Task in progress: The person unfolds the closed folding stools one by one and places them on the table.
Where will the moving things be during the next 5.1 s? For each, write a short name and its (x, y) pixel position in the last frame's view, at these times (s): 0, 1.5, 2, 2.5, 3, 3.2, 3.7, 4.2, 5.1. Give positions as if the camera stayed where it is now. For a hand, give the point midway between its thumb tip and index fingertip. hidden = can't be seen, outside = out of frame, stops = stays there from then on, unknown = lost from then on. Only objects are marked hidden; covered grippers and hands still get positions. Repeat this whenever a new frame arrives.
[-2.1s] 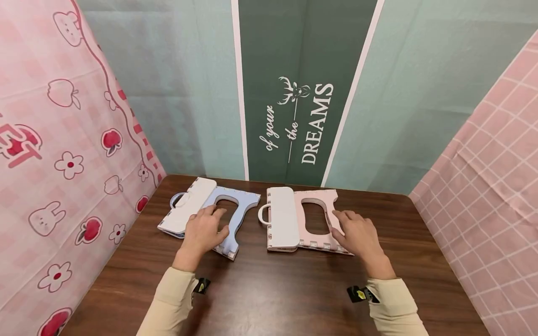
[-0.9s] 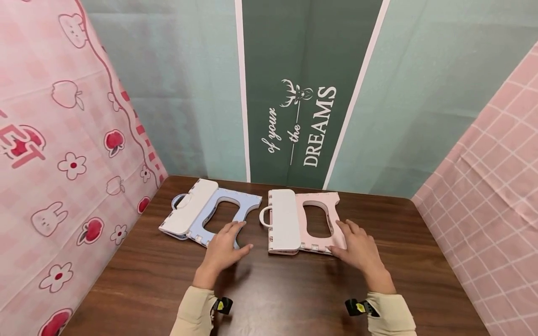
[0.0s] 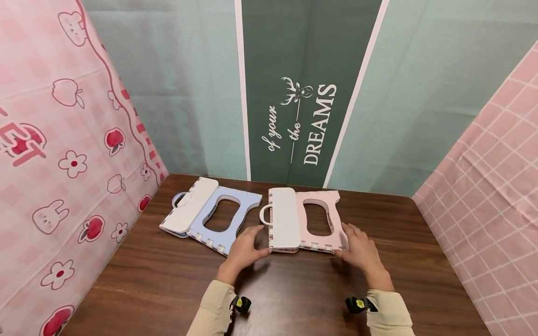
left hand: (271, 240) (278, 241) (279, 239) (276, 239) (278, 237) (279, 237) (279, 234) (280, 232) (283, 227)
right hand: (346, 240) (348, 246) (347, 247) (346, 250) (347, 251) (347, 252) (346, 252) stops

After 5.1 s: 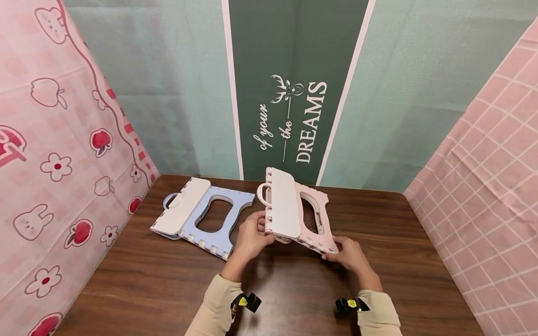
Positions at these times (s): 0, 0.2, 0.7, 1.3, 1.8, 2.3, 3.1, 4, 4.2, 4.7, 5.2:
pink and white folding stool: (300, 212) (301, 212) (303, 210) (305, 210) (307, 209) (309, 206) (312, 206) (315, 203) (317, 204) (319, 203) (322, 202)
left hand: (275, 226) (277, 226) (279, 224) (284, 222) (289, 221) (299, 216) (307, 214) (319, 209) (323, 210) (329, 207) (339, 207)

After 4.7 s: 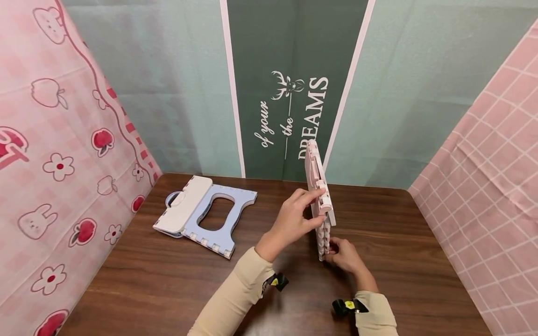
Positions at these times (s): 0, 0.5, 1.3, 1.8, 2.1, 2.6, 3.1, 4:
left hand: (331, 205) (340, 205) (347, 206) (344, 206) (343, 206) (346, 205) (346, 206) (338, 206)

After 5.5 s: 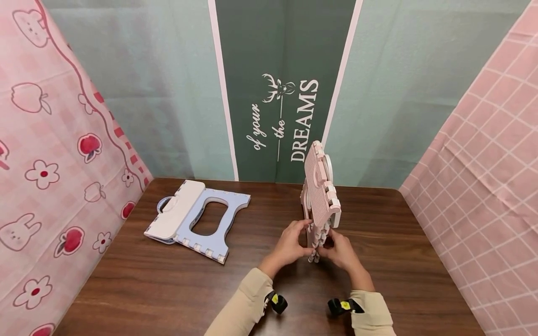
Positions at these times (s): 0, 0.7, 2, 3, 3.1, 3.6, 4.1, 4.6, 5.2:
pink and white folding stool: (319, 201) (319, 201) (322, 203) (325, 203) (326, 203) (327, 203) stops
right hand: (325, 245) (325, 245) (336, 247) (344, 246) (345, 247) (349, 245) (352, 244) (356, 244) (358, 244)

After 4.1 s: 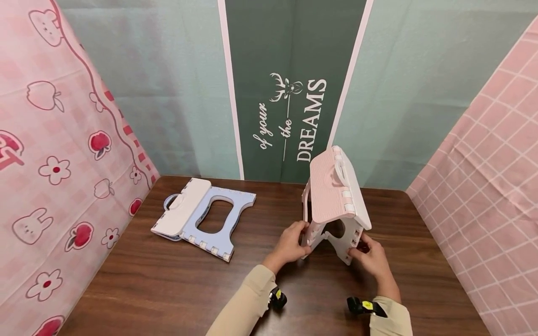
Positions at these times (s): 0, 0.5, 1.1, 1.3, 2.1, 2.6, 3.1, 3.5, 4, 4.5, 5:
left hand: (316, 239) (316, 239) (316, 238) (316, 238) (318, 238) (318, 230) (321, 220) (326, 214) (339, 210) (346, 211) (346, 211)
right hand: (358, 245) (362, 246) (365, 246) (365, 246) (363, 244) (367, 240) (378, 230) (379, 223) (373, 212) (365, 205) (365, 205)

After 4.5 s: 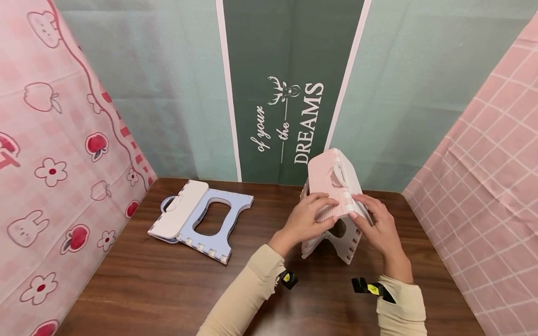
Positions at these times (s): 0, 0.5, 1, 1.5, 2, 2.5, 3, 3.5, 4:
left hand: (343, 213) (343, 213) (344, 213) (344, 212) (345, 211) (345, 212) (344, 212) (340, 213) (322, 214)
right hand: (361, 208) (361, 207) (363, 207) (362, 207) (362, 208) (360, 209) (358, 211) (357, 211) (350, 214)

